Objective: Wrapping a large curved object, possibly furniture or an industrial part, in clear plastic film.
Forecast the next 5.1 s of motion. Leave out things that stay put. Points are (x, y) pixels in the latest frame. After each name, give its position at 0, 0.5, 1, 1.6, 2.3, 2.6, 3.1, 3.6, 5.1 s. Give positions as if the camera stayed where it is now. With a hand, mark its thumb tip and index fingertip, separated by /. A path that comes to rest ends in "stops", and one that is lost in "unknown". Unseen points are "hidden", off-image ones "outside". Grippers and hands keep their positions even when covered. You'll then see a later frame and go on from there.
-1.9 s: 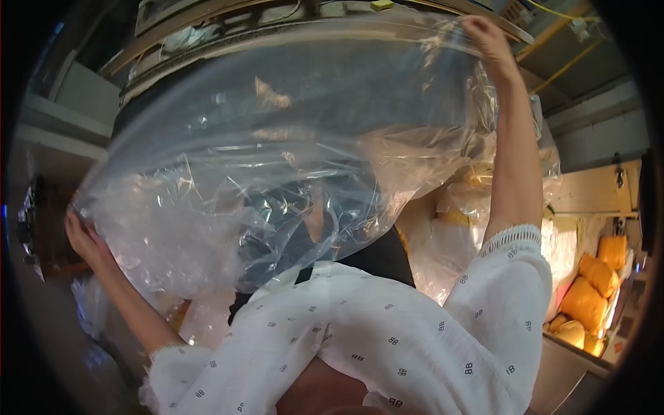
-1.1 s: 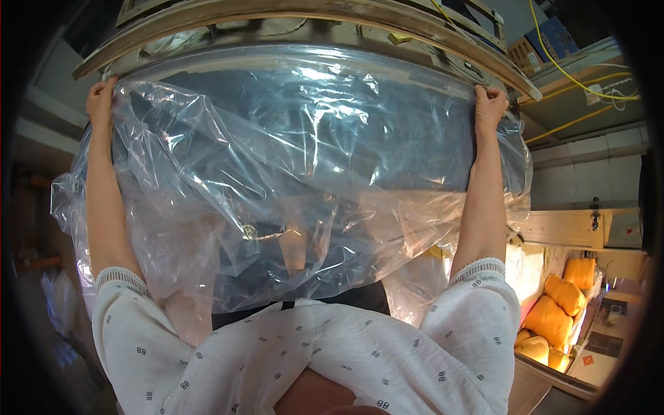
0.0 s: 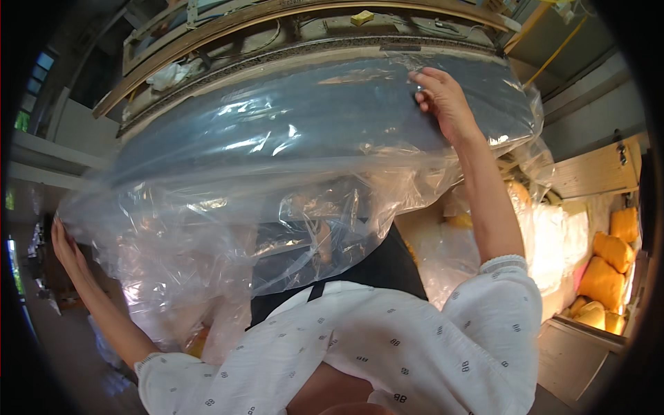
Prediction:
large clear plastic sheet: (275, 182) (300, 210) (371, 196) (387, 187) (345, 219) (358, 216) (314, 215) (381, 173) (265, 217)
left hand: (56, 223)/(56, 219) (94, 269)/(90, 261) (410, 105)/(423, 92) (328, 82)/(329, 82) (64, 203)/(64, 204) (111, 155)/(109, 157) (102, 166)/(101, 170) (95, 177)/(96, 181) (104, 164)/(105, 169)
right hand: (429, 70)/(430, 68) (405, 120)/(407, 106) (429, 138)/(428, 112) (416, 100)/(422, 91) (486, 242)/(488, 241) (567, 199)/(568, 198) (436, 264)/(429, 231) (588, 121)/(597, 116) (287, 240)/(278, 219)

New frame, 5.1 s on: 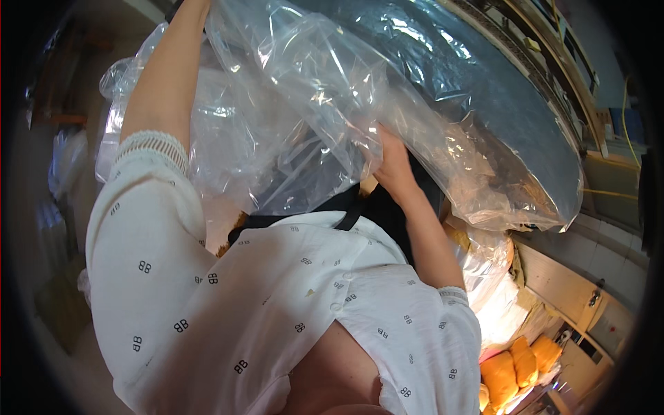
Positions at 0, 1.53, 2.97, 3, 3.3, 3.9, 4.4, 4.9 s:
large clear plastic sheet: (332, 114) (481, 211) (436, 148) (440, 148) (428, 154) (379, 104) (389, 97) (384, 85)
left hand: outside outside (143, 3)/outside (140, 6)/(149, 0) (96, 66)/(103, 58) outside outside outside
right hand: (356, 150)/(361, 125) (566, 365)/(570, 365) (558, 145)/(558, 150) (558, 144)/(558, 149) (551, 131)/(552, 128) (578, 162)/(579, 161) (581, 153)/(580, 155) (589, 158)/(586, 159)

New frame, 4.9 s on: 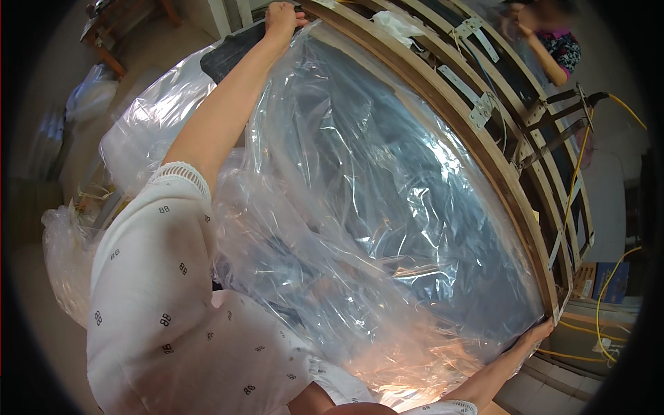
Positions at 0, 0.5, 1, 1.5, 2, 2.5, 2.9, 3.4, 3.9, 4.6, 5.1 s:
large clear plastic sheet: (363, 218) (362, 215) (328, 200) (308, 194) (341, 226) (361, 246) (412, 332) (433, 325) (395, 309) (340, 310) (355, 304)
left hand: (290, 7)/(295, 7) outside/(303, 9) (222, 3)/(229, 10) (181, 27)/(192, 23) (177, 14)/(174, 19) (329, 25)/(341, 18) (430, 157)/(432, 142) (443, 186)/(440, 180) (239, 154)/(238, 153) (174, 214)/(172, 210) (176, 203)/(174, 204)
right hand: (553, 316)/(551, 315) (556, 329)/(552, 319) (524, 359)/(524, 354) (515, 341)/(516, 341) (471, 350)/(485, 334) (430, 376)/(448, 382) (469, 387)/(471, 388) (548, 348)/(552, 346) (511, 298)/(508, 298) (473, 268)/(480, 269) (467, 260)/(475, 254)

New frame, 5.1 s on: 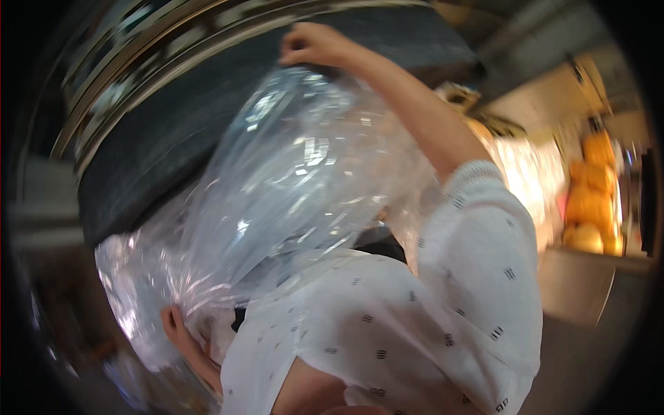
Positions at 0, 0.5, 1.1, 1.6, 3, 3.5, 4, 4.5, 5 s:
large clear plastic sheet: (290, 187) (275, 163) (254, 153) (250, 145) (238, 211) (249, 220) (207, 235) (318, 171) (272, 156)
left hand: (175, 310)/(178, 312) (75, 259)/(76, 252) (106, 124)/(107, 124) (100, 125)/(104, 131) (310, 72)/(319, 45) (295, 143)/(296, 126) (71, 362)/(63, 360) (136, 151)/(137, 154) (85, 270)/(83, 267)
right hand: (285, 66)/(287, 56) outside outside outside (348, 77)/(323, 73) (315, 162)/(294, 152) (381, 85)/(370, 81) (587, 78)/(571, 48) (447, 39)/(459, 32)

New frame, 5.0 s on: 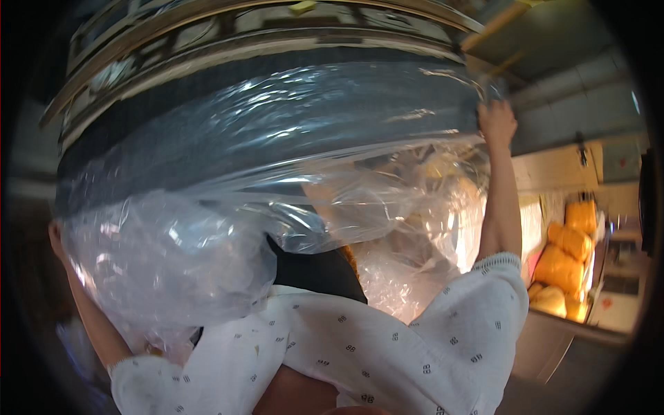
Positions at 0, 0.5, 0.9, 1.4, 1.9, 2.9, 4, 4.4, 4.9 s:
large clear plastic sheet: (270, 187) (188, 205) (185, 208) (179, 218) (273, 186) (269, 195) (239, 188) (224, 192) (218, 184)
left hand: (62, 223)/(60, 219) (65, 197)/(63, 195) (60, 218)/(58, 204) (57, 217)/(56, 208) (37, 264)/(37, 260) (57, 215)/(61, 213) (59, 175)/(58, 175) (73, 145)/(70, 145) (69, 147)/(69, 147)
right hand: (480, 108)/(494, 104) (477, 95)/(478, 81) (479, 95)/(481, 82) (478, 99)/(480, 86) (464, 110)/(464, 93) (579, 153)/(580, 154) (472, 103)/(473, 85) (478, 84)/(489, 72) (258, 267)/(254, 250)

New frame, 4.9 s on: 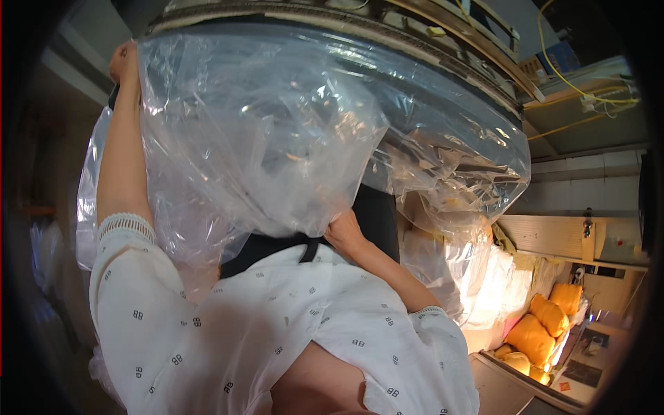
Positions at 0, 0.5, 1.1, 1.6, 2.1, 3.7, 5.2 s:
large clear plastic sheet: (301, 135) (343, 146) (358, 162) (320, 166) (325, 164) (306, 131) (296, 117)
left hand: (133, 42)/(129, 45) (156, 33)/(154, 32) (128, 55)/(128, 53) (126, 53)/(123, 51) (128, 51)/(124, 49) (147, 13)/(144, 14) (130, 33)/(138, 30)
right hand: (318, 224)/(319, 207) (454, 240)/(452, 217) (490, 263)/(490, 253) (447, 246)/(452, 231) (448, 233)/(463, 226) (527, 105)/(530, 105) (520, 112)/(518, 110)

